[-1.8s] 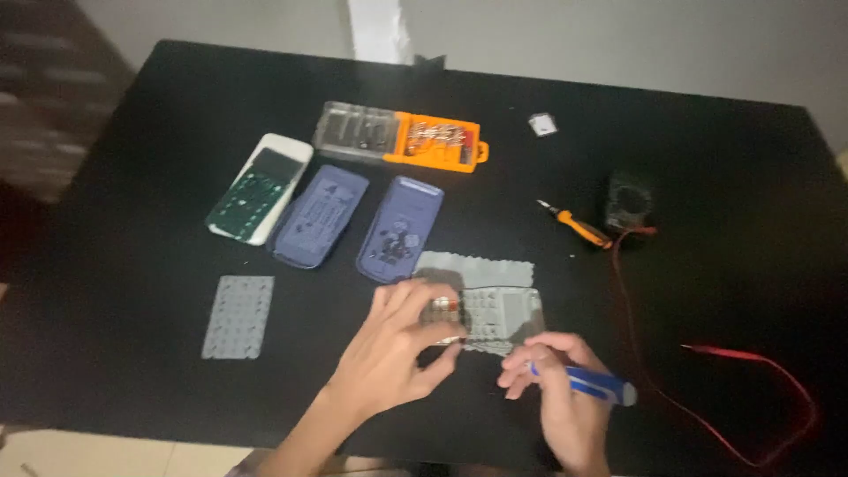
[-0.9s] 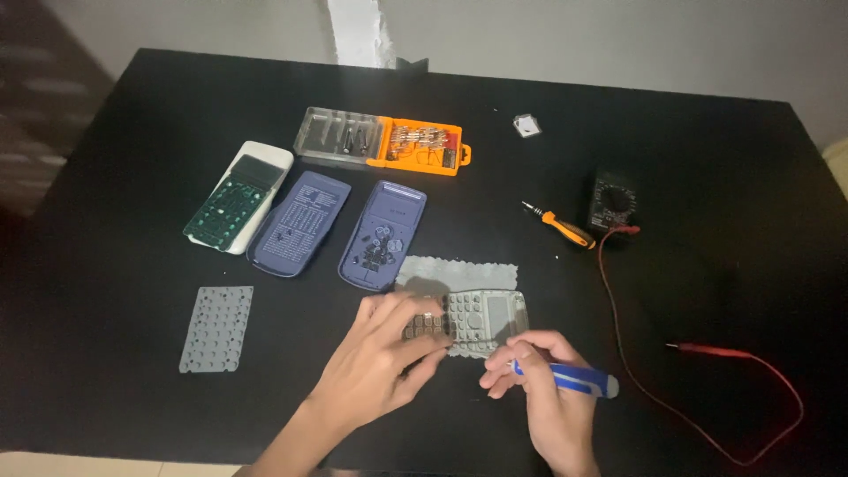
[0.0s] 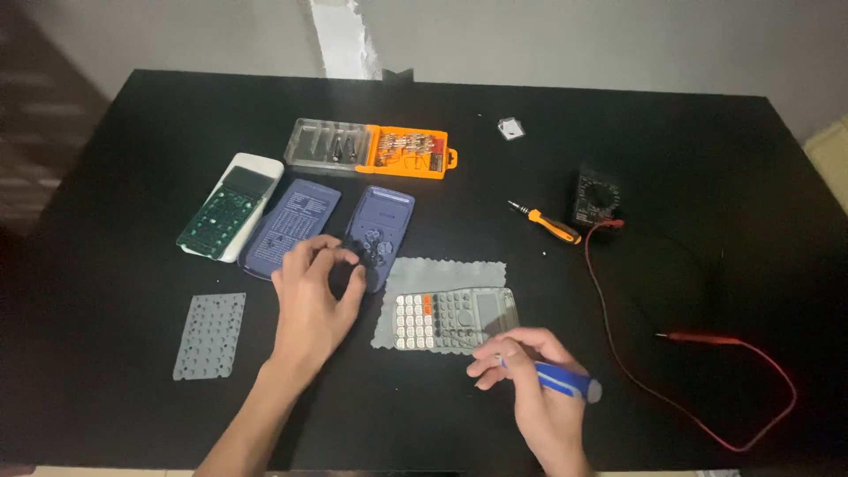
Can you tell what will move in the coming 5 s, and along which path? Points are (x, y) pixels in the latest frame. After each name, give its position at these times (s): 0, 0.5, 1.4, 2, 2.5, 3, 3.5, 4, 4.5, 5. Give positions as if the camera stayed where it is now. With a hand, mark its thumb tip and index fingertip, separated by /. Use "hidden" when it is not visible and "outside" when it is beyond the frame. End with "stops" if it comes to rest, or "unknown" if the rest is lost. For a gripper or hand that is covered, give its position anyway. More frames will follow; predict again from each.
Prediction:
blue-handled screwdriver: (547, 375) (532, 378) (551, 365) (533, 370) (537, 366) (552, 366) (526, 373) (521, 372) (528, 370) (534, 370)
left hand: (362, 272)/(356, 262) (425, 332)/(429, 320) (378, 277)/(381, 267) (428, 324)/(434, 308) (422, 335)/(438, 323) (416, 301)/(425, 305) (364, 258)/(368, 247) (425, 317)/(435, 311) (426, 317)/(431, 311) (379, 266)/(379, 260)
right hand: (499, 340)/(492, 342) (487, 344)/(481, 346) (508, 331)/(498, 332) (487, 336)/(478, 338) (490, 334)/(479, 336) (510, 331)/(498, 332) (481, 343)/(472, 334) (476, 342)/(469, 333) (484, 335)/(472, 334) (487, 334)/(476, 330)

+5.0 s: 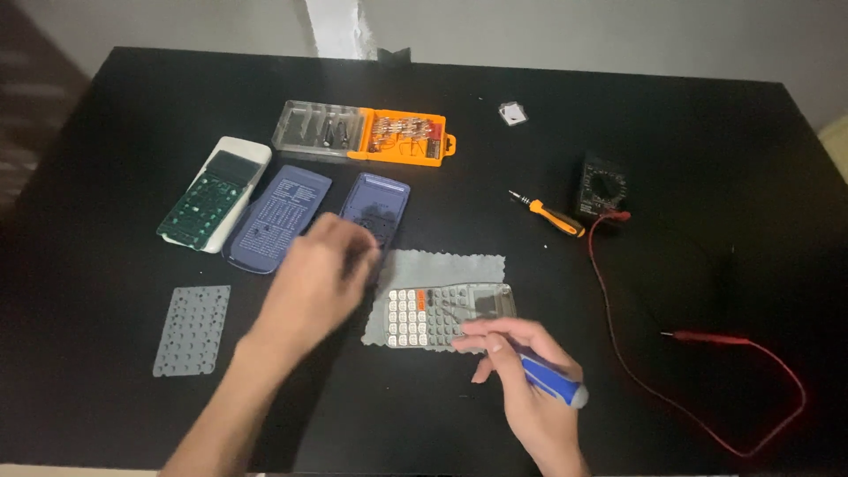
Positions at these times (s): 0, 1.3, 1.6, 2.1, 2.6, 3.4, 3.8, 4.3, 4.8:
blue-handled screwdriver: (535, 372) (531, 370) (545, 371) (561, 369) (551, 344) (528, 346) (517, 342) (534, 339) (566, 331)
left hand: (374, 260)/(374, 253) (422, 306)/(412, 319) (425, 298)/(438, 283) (376, 247)/(371, 247) (343, 256)/(340, 251) (419, 298)/(431, 291) (423, 298)/(431, 292) (432, 307)/(431, 293) (424, 308)/(428, 298)
right hand: (487, 334)/(475, 328) (483, 335)/(469, 332) (494, 334)/(486, 328) (514, 333)/(511, 321) (556, 316)/(520, 328) (492, 311)/(489, 322) (484, 312)/(481, 320) (494, 308)/(494, 321) (517, 341)/(518, 315)

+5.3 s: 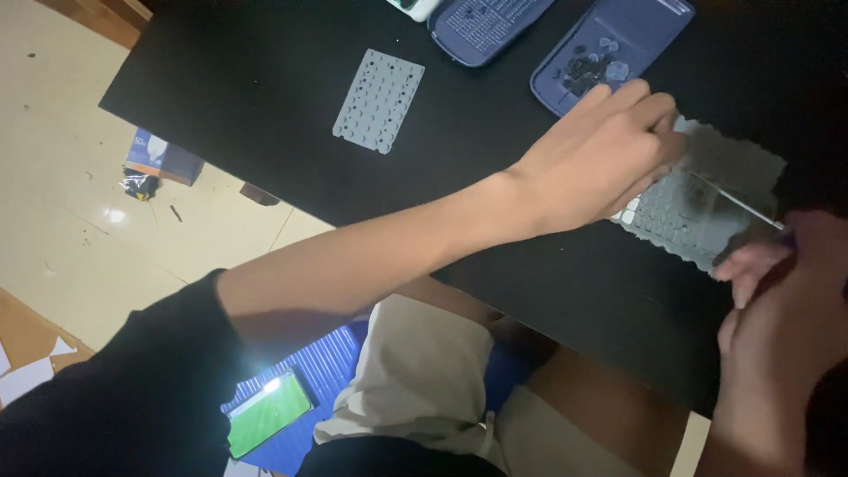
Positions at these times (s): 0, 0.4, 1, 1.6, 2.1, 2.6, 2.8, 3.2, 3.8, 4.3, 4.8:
blue-handled screwdriver: (792, 238) (794, 240) (812, 248) (809, 243) (812, 240) (811, 238) (807, 239) (810, 240) (789, 340) (744, 334) (781, 341)
left hand: (662, 148)/(659, 155) (662, 169)/(658, 167) (678, 112)/(670, 112) (601, 72)/(603, 71) (603, 77)/(603, 81) (600, 83)/(599, 79) (596, 79)/(603, 78) (595, 80)/(612, 62) (614, 205)/(633, 193) (631, 217)/(637, 197) (630, 213)/(642, 216)
right hand: (786, 271)/(739, 257) (793, 226)/(760, 256) (800, 259)/(761, 262) (758, 261)/(797, 219) (753, 286)/(804, 217) (745, 278)/(797, 212) (747, 277)/(794, 215) (744, 272)/(800, 220) (738, 295)/(739, 293) (697, 278)/(698, 282) (733, 277)/(741, 285)

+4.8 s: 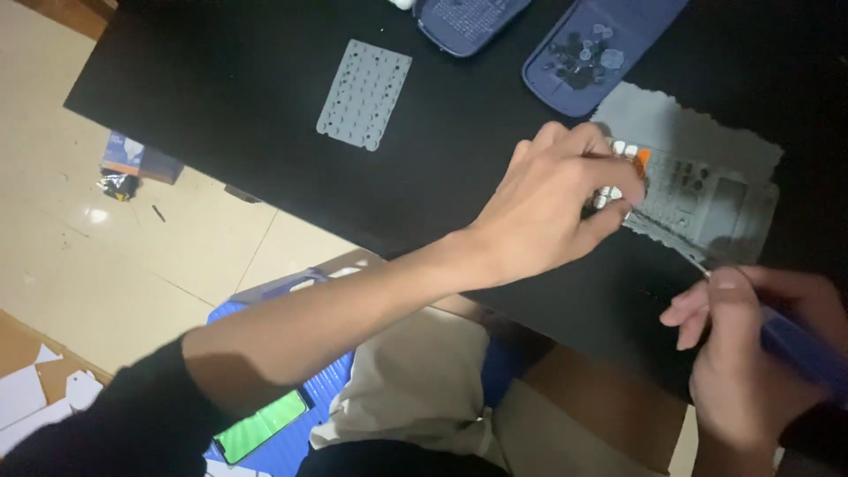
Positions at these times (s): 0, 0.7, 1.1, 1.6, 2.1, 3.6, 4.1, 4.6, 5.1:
blue-handled screwdriver: (775, 331) (795, 336) (817, 337) (828, 333) (825, 320) (721, 311) (751, 329) (733, 311) (721, 308)
left hand: (623, 205)/(636, 208) (626, 211)/(628, 209) (609, 191)/(608, 202) (604, 182)/(624, 202) (609, 211)/(660, 191) (628, 197)/(637, 167) (620, 199)/(630, 201) (590, 83)/(591, 73) (625, 187)/(635, 178)
right hand: (727, 268)/(735, 276) (728, 279)/(710, 306) (728, 307)/(699, 332) (774, 293)/(739, 296) (760, 264)/(750, 272) (681, 265)/(683, 265) (712, 266)/(690, 280) (690, 259)/(691, 254) (676, 260)/(685, 251)

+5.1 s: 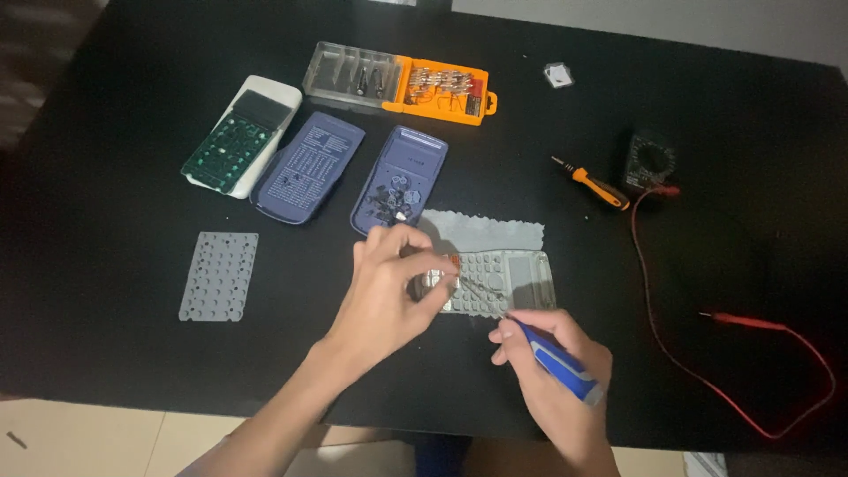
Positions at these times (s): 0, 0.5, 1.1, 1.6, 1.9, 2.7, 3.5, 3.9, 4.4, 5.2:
blue-handled screwdriver: (545, 352) (575, 354) (559, 334) (547, 339) (553, 341) (536, 331) (544, 332) (547, 332) (569, 352) (569, 350)
orange calculator key: (455, 271) (455, 271) (455, 271) (455, 271) (453, 274) hidden (370, 221) stops
orange calculator key: (457, 260) (457, 260) (457, 260) (457, 260) (457, 260) (457, 260) (453, 260) (422, 245) (385, 228) (385, 228)
left hand: (451, 283)/(455, 274) (437, 263)/(440, 264) (396, 235)/(399, 227) (438, 280)/(451, 269) (446, 283)/(451, 266) (386, 229)/(386, 210) (447, 269)/(456, 259) (381, 232)/(387, 221) (433, 318)/(438, 255) (449, 303)/(454, 262)
right hand: (503, 327)/(509, 316) (533, 316)/(521, 334) (519, 298)/(518, 304) (506, 302)/(513, 302) (510, 302)/(508, 313) (497, 303)/(502, 296) (505, 298)/(504, 299) (505, 302)/(508, 299) (525, 314)/(519, 331) (528, 311)/(524, 327)

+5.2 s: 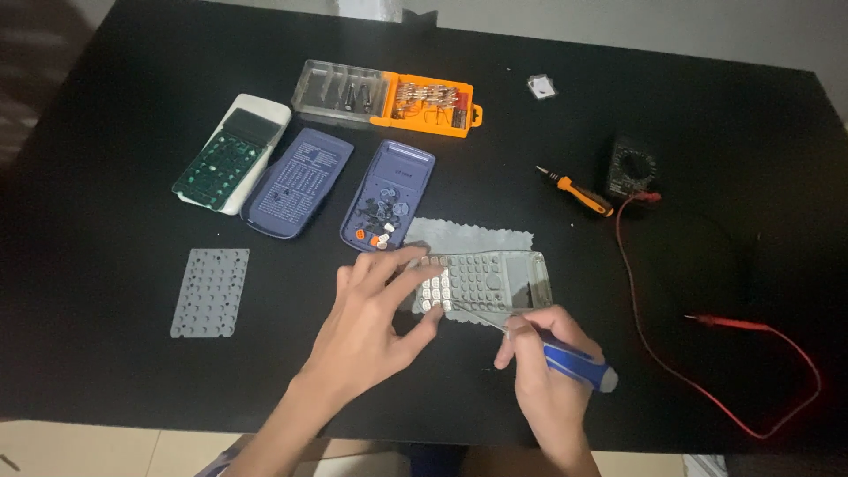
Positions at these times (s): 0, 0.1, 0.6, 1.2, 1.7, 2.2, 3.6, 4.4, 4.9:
blue-handled screwdriver: (556, 355) (554, 356) (564, 355) (564, 355) (540, 352) (558, 354) (554, 343) (535, 341) (564, 339)
left hand: (438, 313)/(441, 271) (438, 310)/(442, 279) (439, 316)/(440, 307) (366, 232)/(367, 230) (438, 298)/(443, 283) (432, 300)/(436, 298) (386, 242)/(384, 231) (441, 284)/(446, 272) (442, 275)/(446, 260)
right hand: (515, 319)/(513, 334) (514, 317)/(510, 329) (520, 321)/(513, 336) (522, 318)/(514, 334) (501, 315)/(499, 327) (515, 315)/(508, 334) (515, 306)/(510, 316) (496, 309)/(497, 308) (523, 308)/(525, 316)

